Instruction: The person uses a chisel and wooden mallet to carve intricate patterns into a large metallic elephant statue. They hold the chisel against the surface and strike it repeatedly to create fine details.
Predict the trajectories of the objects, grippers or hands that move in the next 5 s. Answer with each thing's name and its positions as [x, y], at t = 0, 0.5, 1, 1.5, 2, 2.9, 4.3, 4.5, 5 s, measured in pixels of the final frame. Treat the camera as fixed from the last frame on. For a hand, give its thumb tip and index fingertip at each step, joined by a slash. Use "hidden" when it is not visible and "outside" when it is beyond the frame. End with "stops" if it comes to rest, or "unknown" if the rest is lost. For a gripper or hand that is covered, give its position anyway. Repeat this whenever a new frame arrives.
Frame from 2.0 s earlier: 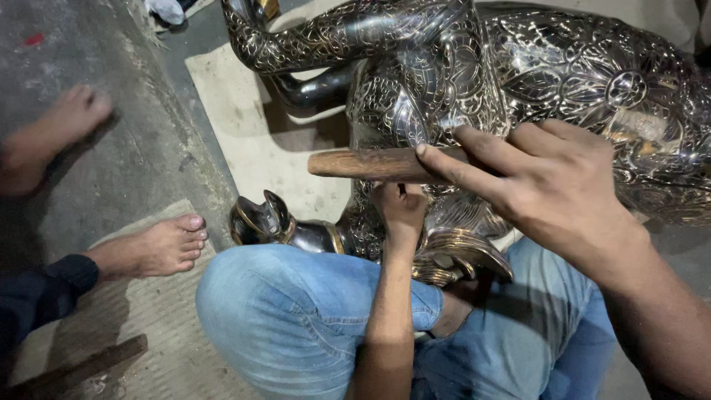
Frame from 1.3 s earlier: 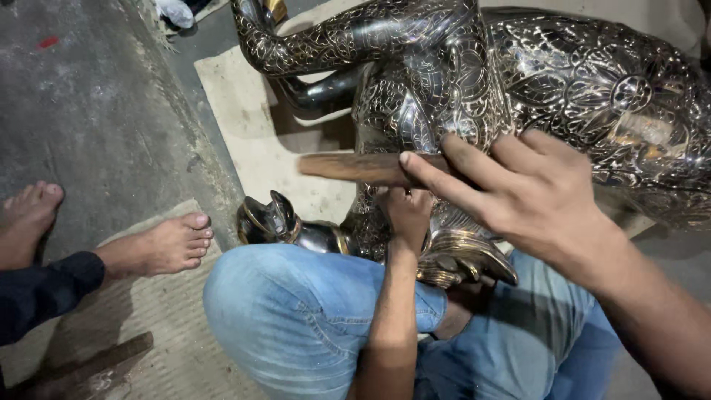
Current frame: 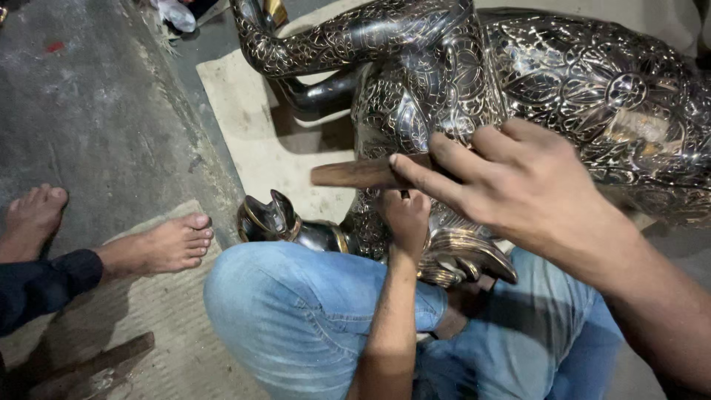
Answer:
wooden mallet stick: [409, 171] [399, 174] [394, 179] [378, 184] [384, 181] [395, 177] [411, 170] [380, 170] [368, 183]
right hand: [457, 162]/[398, 151] [446, 172]/[394, 154] [435, 174]/[383, 164] [431, 184]/[391, 165] [441, 182]/[397, 168] [460, 171]/[410, 160] [467, 164]/[403, 162] [423, 177]/[371, 165] [437, 184]/[390, 178]

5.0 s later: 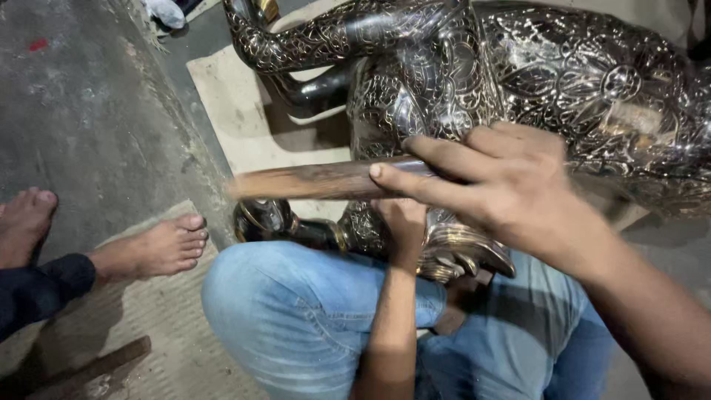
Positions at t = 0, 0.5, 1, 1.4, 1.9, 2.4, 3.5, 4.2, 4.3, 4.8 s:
wooden mallet stick: [364, 180] [366, 177] [360, 179] [377, 180] [401, 168] [405, 168] [397, 165] [552, 186] [539, 204] [539, 199]
small metal chisel: hidden hidden hidden hidden [401, 191] [403, 190] [401, 191] [361, 160] [363, 154] [352, 132]
left hand: [426, 176]/[415, 167] [390, 178]/[408, 161] [410, 173]/[407, 160] [419, 175]/[413, 162] [425, 176]/[415, 163] [412, 172]/[414, 162] [421, 173]/[412, 161] [384, 159]/[368, 150] [385, 159]/[374, 148] [375, 151]/[362, 133]
right hand: [434, 180]/[387, 175] [435, 177]/[391, 172] [436, 170]/[389, 170] [446, 179]/[400, 172] [465, 183]/[408, 158] [471, 183]/[423, 161] [461, 181]/[409, 152] [512, 244]/[535, 227] [509, 262]/[528, 237] [497, 250]/[519, 228]

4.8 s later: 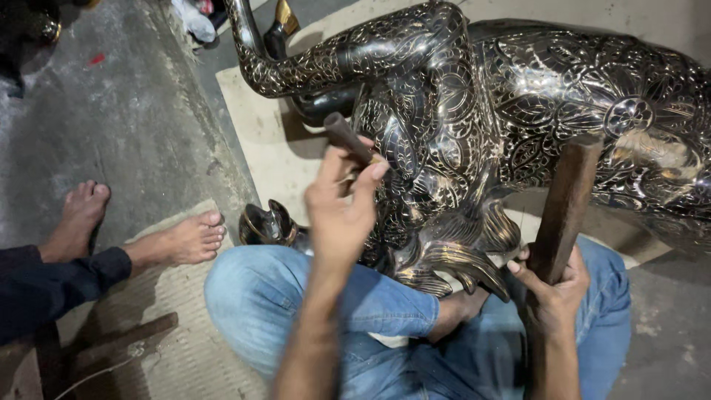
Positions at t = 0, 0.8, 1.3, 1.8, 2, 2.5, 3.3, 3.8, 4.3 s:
wooden mallet stick: [562, 217] [545, 221] [606, 177] [527, 103] [514, 114] [492, 139] [527, 103] [487, 133] [526, 120]
small metal chisel: [358, 146] [432, 138] [445, 151] [446, 156] [449, 156] [446, 156] stops
left hand: [378, 165]/[368, 146] [427, 166]/[434, 135] [436, 171]/[447, 140] [427, 173]/[436, 153] [430, 174]/[439, 154] [428, 174]/[444, 150] [428, 173]/[442, 144] [425, 172]/[431, 148] [428, 170]/[439, 143]
right hand: [511, 266]/[537, 245] [495, 258]/[528, 240] [524, 234]/[572, 217] [533, 174]/[581, 96] [550, 209]/[543, 140] [550, 208]/[548, 142] [535, 179]/[579, 118] [549, 189]/[555, 147] [551, 187]/[568, 133]

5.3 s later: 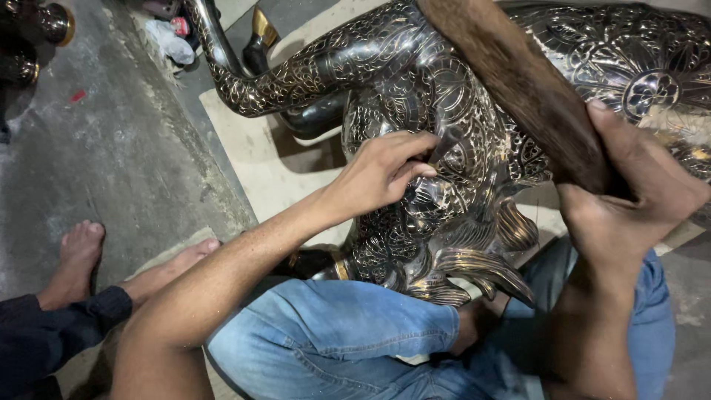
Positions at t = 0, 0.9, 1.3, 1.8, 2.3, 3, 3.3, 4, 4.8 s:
wooden mallet stick: [528, 94] [493, 122] [482, 127] [496, 125] [651, 90] [530, 91] [501, 122] [537, 83] [539, 94]
small metal chisel: [442, 148] [441, 147] [443, 150] [430, 135] [445, 139] [462, 142] [462, 142] [464, 141] [469, 142]
left hand: [431, 172]/[436, 139] [429, 171]/[432, 144] [427, 171]/[433, 148] [433, 157]/[421, 144] [438, 162]/[444, 125] [444, 157]/[454, 144] [438, 161]/[458, 137] [433, 159]/[456, 134] [431, 159]/[461, 133]
right hand: [566, 156]/[598, 119] [569, 190]/[560, 145] [563, 174]/[557, 133] [564, 181]/[574, 132] [565, 172]/[620, 135] [589, 189]/[596, 108] [565, 199]/[569, 104] [578, 206]/[583, 122] [594, 200]/[625, 143]

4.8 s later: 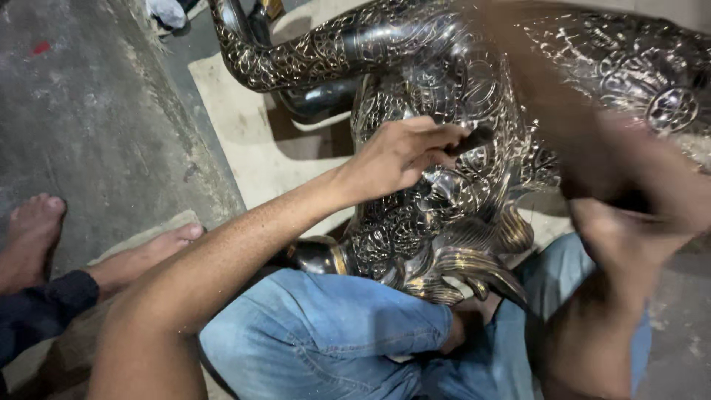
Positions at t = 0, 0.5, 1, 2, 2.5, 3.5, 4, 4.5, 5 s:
wooden mallet stick: [550, 100] [520, 128] [518, 133] [519, 118] [513, 116] [553, 107] [570, 101] [537, 92] [507, 111]
small metal chisel: [470, 142] [466, 145] [465, 146] [469, 147] [470, 149] [447, 113] [465, 134] [464, 139] [460, 139]
left hand: [429, 157]/[463, 133] [431, 154]/[463, 142] [437, 159]/[456, 144] [427, 152]/[464, 139] [433, 158]/[465, 142] [445, 144]/[444, 131] [446, 158]/[463, 127] [444, 155]/[461, 131] [427, 155]/[443, 146]
right hand: [592, 209]/[630, 156] [568, 206]/[601, 143] [566, 196]/[590, 129] [578, 216]/[604, 152] [571, 210]/[597, 152] [594, 185]/[636, 141] [598, 186]/[645, 145] [571, 198]/[613, 116] [569, 195]/[589, 133]

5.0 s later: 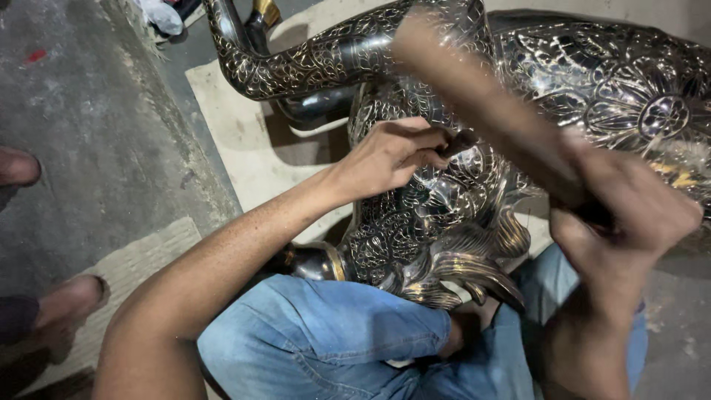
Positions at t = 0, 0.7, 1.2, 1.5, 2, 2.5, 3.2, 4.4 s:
wooden mallet stick: [502, 117] [655, 105] [558, 98] [504, 113] [503, 119] [499, 129] [522, 118] [554, 102]
small metal chisel: [457, 144] [463, 121] [457, 127] [452, 136] [450, 142] [443, 156] [460, 153] [463, 148]
left hand: [424, 160]/[439, 151] [453, 147]/[462, 105] [443, 149]/[442, 140] [439, 147]/[444, 137] [428, 154]/[442, 143] [442, 163]/[439, 157] [435, 173]/[453, 149] [430, 159]/[463, 139]
right hand: [565, 200]/[583, 139] [607, 194]/[634, 162] [586, 170]/[589, 81] [593, 186]/[592, 108] [580, 190]/[579, 107] [577, 203]/[575, 118] [596, 215]/[576, 143] [586, 212]/[601, 140]

